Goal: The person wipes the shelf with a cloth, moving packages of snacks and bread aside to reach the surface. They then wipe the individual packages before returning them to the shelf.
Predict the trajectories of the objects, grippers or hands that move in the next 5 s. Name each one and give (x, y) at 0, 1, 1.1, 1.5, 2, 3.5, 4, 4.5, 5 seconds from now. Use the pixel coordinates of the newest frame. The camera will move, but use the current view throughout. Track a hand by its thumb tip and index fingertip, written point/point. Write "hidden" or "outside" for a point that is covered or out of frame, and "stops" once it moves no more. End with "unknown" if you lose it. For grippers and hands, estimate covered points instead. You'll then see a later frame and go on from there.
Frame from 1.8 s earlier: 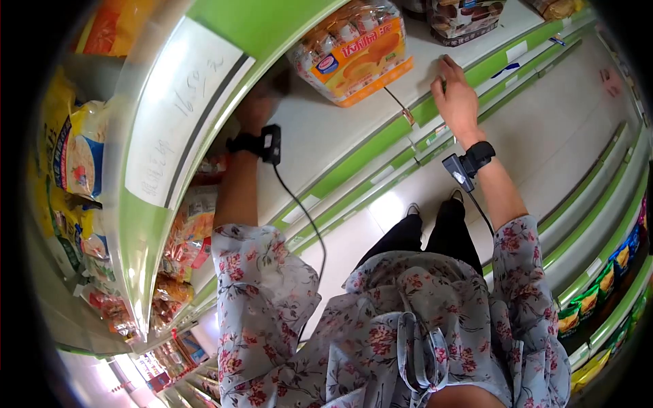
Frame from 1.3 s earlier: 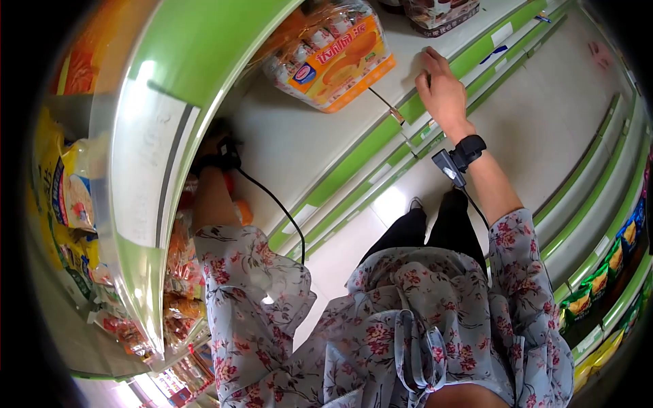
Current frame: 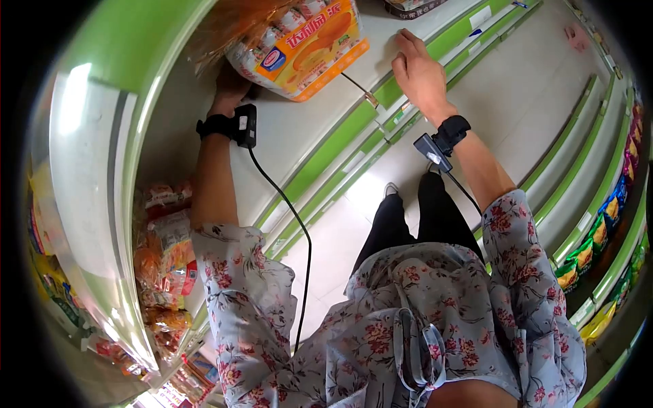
grey cleaning cloth: (241, 86) (245, 113) (233, 94) (223, 89) (246, 104) (299, 127) (299, 127) (299, 127) (322, 96)
orange cake package: (298, 46) (298, 46) (298, 46) (298, 46) (298, 46) (287, 61) (237, 87) (198, 161) (196, 163)
left hand: (255, 67)/(247, 56) (254, 107)/(239, 93) (253, 80)/(242, 65) (232, 82)/(223, 70) (259, 87)/(250, 71) (293, 95)/(238, 80) (217, 135)/(190, 131) (192, 180)/(179, 174) (193, 184)/(181, 175)
right hand: (400, 57)/(401, 40) (396, 63)/(400, 41) (398, 62)/(402, 40) (398, 62)/(400, 42) (394, 61)/(399, 43) (366, 58)/(365, 29) (300, 95)/(284, 52) (238, 156)/(226, 132) (310, 125)/(295, 96)

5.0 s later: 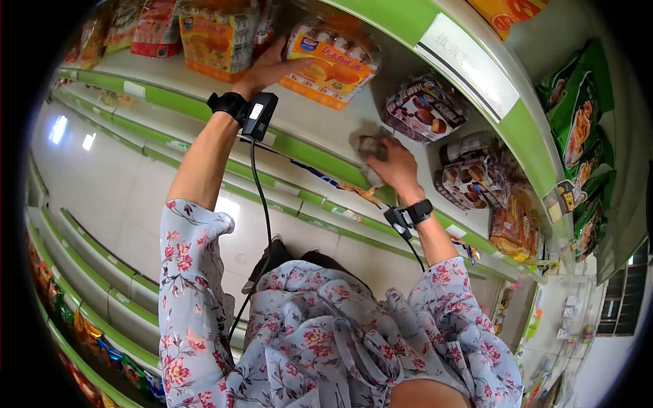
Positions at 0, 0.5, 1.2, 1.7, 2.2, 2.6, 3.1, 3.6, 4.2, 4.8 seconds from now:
grey cleaning cloth: (372, 155) (403, 160) (403, 160) (403, 160) (403, 160) (403, 160) (403, 160) (398, 156) (382, 121) (407, 146)
orange cake package: (329, 63) (328, 62) (325, 71) (332, 76) (341, 78) (340, 80) (335, 88) stops
brown chocolate pie package: (424, 108) (417, 108) (409, 83) (392, 60) (403, 69) (398, 80) (363, 88) stops
left hand: (313, 61)/(303, 42) (307, 69)/(291, 49) (302, 73)/(283, 44) (309, 82)/(288, 60) (316, 84)/(292, 61) (317, 85)/(300, 67) (345, 125)/(337, 93) (402, 172)/(408, 158) (411, 125)/(414, 106) (412, 156)/(423, 149)
right hand: (370, 158)/(382, 140) (443, 129)/(440, 133) (427, 100)/(422, 99) (383, 79)/(388, 77) (381, 89)/(386, 79) (381, 92)/(388, 83) (432, 188)/(429, 184) (481, 211)/(480, 209) (475, 209)/(477, 206) (472, 210)/(473, 208)

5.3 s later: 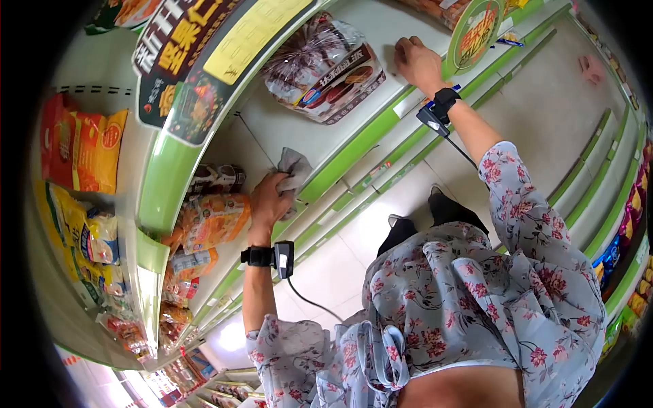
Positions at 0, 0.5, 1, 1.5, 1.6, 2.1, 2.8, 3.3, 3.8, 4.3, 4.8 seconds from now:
grey cleaning cloth: (291, 175) (341, 132) (380, 89) (475, 93) (468, 97) (338, 159) (294, 192) (294, 192) (294, 192) (294, 192) (342, 195)
brown chocolate pie package: (326, 73) (326, 73) (326, 73) (326, 73) (326, 73) (314, 78) (314, 73) (254, 145) (270, 130) (269, 138) (262, 149)
left hand: (285, 190)/(286, 175) (338, 149)/(336, 134) (387, 111)/(381, 100) (466, 98)/(467, 82) (464, 110)/(456, 98) (323, 148)/(292, 135) (315, 145)/(259, 115) (266, 191)/(225, 163) (278, 176)/(257, 159) (278, 176)/(274, 162) (321, 189)/(317, 177)
right hand: (399, 54)/(401, 49) (398, 63)/(398, 56) (383, 52)/(385, 52) (487, 33)/(483, 34) (483, 39)/(481, 40) (379, 53)/(366, 24) (386, 64)/(367, 50) (298, 136)/(284, 119) (308, 136)/(293, 100) (301, 148)/(287, 92) (382, 61)/(377, 54)

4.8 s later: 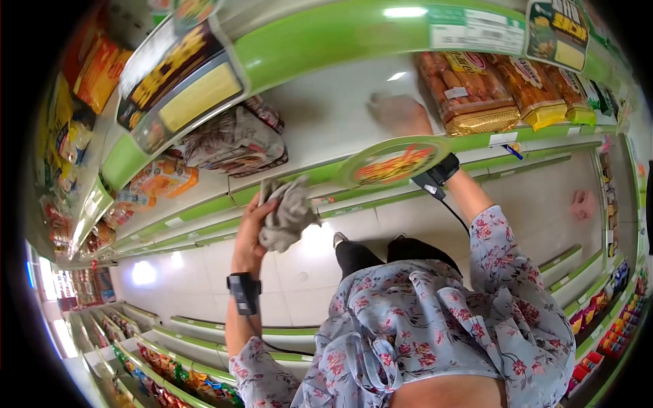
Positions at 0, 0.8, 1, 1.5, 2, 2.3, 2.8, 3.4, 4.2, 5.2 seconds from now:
grey cleaning cloth: (287, 212) (364, 99) (382, 104) (354, 85) (352, 89) (367, 106) (340, 75) (398, 106) (396, 102) (377, 115)
left hand: (271, 199)/(274, 184) (375, 88)/(378, 73) (384, 116)/(390, 99) (352, 85)/(354, 67) (347, 88)/(350, 74) (368, 121)/(373, 101) (345, 74)/(346, 57) (382, 113)/(403, 106) (384, 108)/(406, 104) (377, 120)/(384, 104)
right hand: (385, 114)/(386, 105) (396, 115)/(399, 115) (394, 120)/(399, 119) (404, 119)/(408, 125) (402, 118)/(406, 126) (401, 121)/(406, 127) (405, 119)/(405, 122) (402, 125)/(403, 127) (400, 125)/(403, 126) (402, 118)/(406, 125)

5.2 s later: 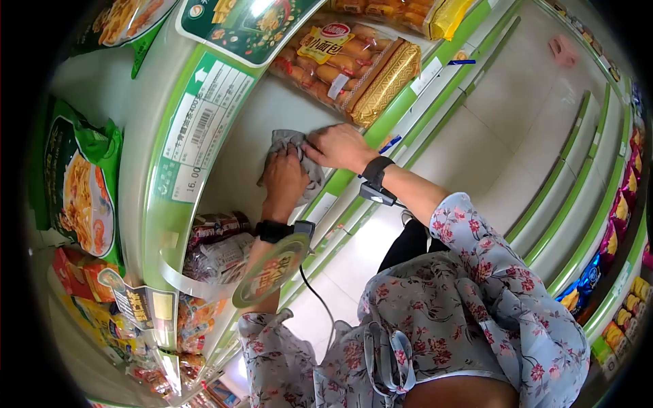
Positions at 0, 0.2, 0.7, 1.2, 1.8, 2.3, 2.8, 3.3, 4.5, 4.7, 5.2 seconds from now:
grey cleaning cloth: (293, 158) (290, 129) (276, 106) (228, 168) (275, 97) (280, 101) (298, 119) (335, 218) (368, 166) (371, 156) (376, 170)
small green and white price tag: hidden hidden hidden hidden hidden hidden hidden (438, 192) (480, 108) (433, 65) (430, 66)
left hand: (295, 164)/(291, 142) (291, 138)/(286, 118) (277, 109)/(267, 98) (234, 158)/(225, 161) (273, 91)/(272, 81) (279, 92)/(274, 80) (295, 126)/(305, 107) (315, 209)/(319, 187) (356, 143)/(348, 142) (358, 132)/(327, 110) (363, 146)/(312, 116)
right hand: (309, 150)/(322, 147) (309, 149)/(323, 149) (311, 148)/(321, 147) (312, 147)/(323, 147) (315, 146)/(321, 146) (313, 146)/(321, 143) (307, 148)/(319, 146) (417, 166)/(435, 171) (451, 55)/(445, 60) (392, 25)/(391, 27) (372, 37)/(363, 38)

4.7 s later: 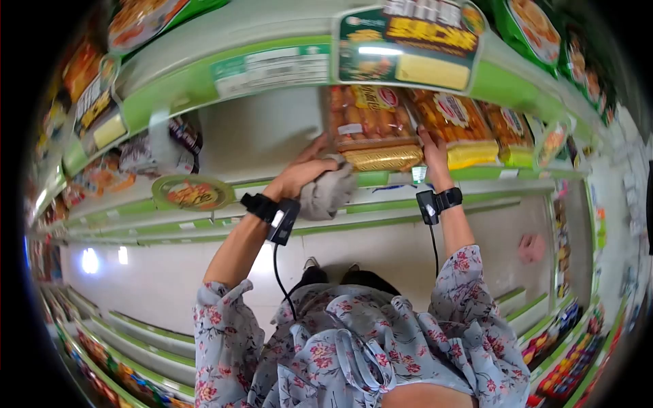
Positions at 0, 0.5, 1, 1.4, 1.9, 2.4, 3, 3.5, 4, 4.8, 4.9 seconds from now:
grey cleaning cloth: (326, 190) (322, 199) (275, 209) (231, 230) (334, 229) (397, 135) (340, 131) (352, 119) (365, 108) hidden hidden
gold-edged bag of bread rolls: (372, 125) (364, 125) (314, 135) (270, 140) (277, 125) stops
small green and white price tag: (419, 174) (416, 173) (369, 181) (315, 184) (406, 216) (462, 224) (464, 219) (475, 222) (450, 206) hidden hidden
left hand: (335, 167)/(330, 137) (330, 177)/(320, 130) (274, 192)/(265, 140) (236, 191)/(226, 163) (329, 195)/(332, 181) (412, 99)/(395, 80) (357, 138)/(343, 113) (387, 103)/(380, 84) (364, 118)/(369, 99) (419, 110)/(415, 99) (423, 114)/(420, 104)
right hand: (422, 129)/(420, 129) (402, 124)/(397, 119) (353, 126)/(348, 118) (299, 134)/(302, 122) (405, 169)/(398, 167) (465, 181)/(458, 181) (464, 177)/(457, 179) (479, 186)/(473, 187) (448, 169)/(445, 165) (450, 176)/(445, 169) (454, 177)/(448, 170)

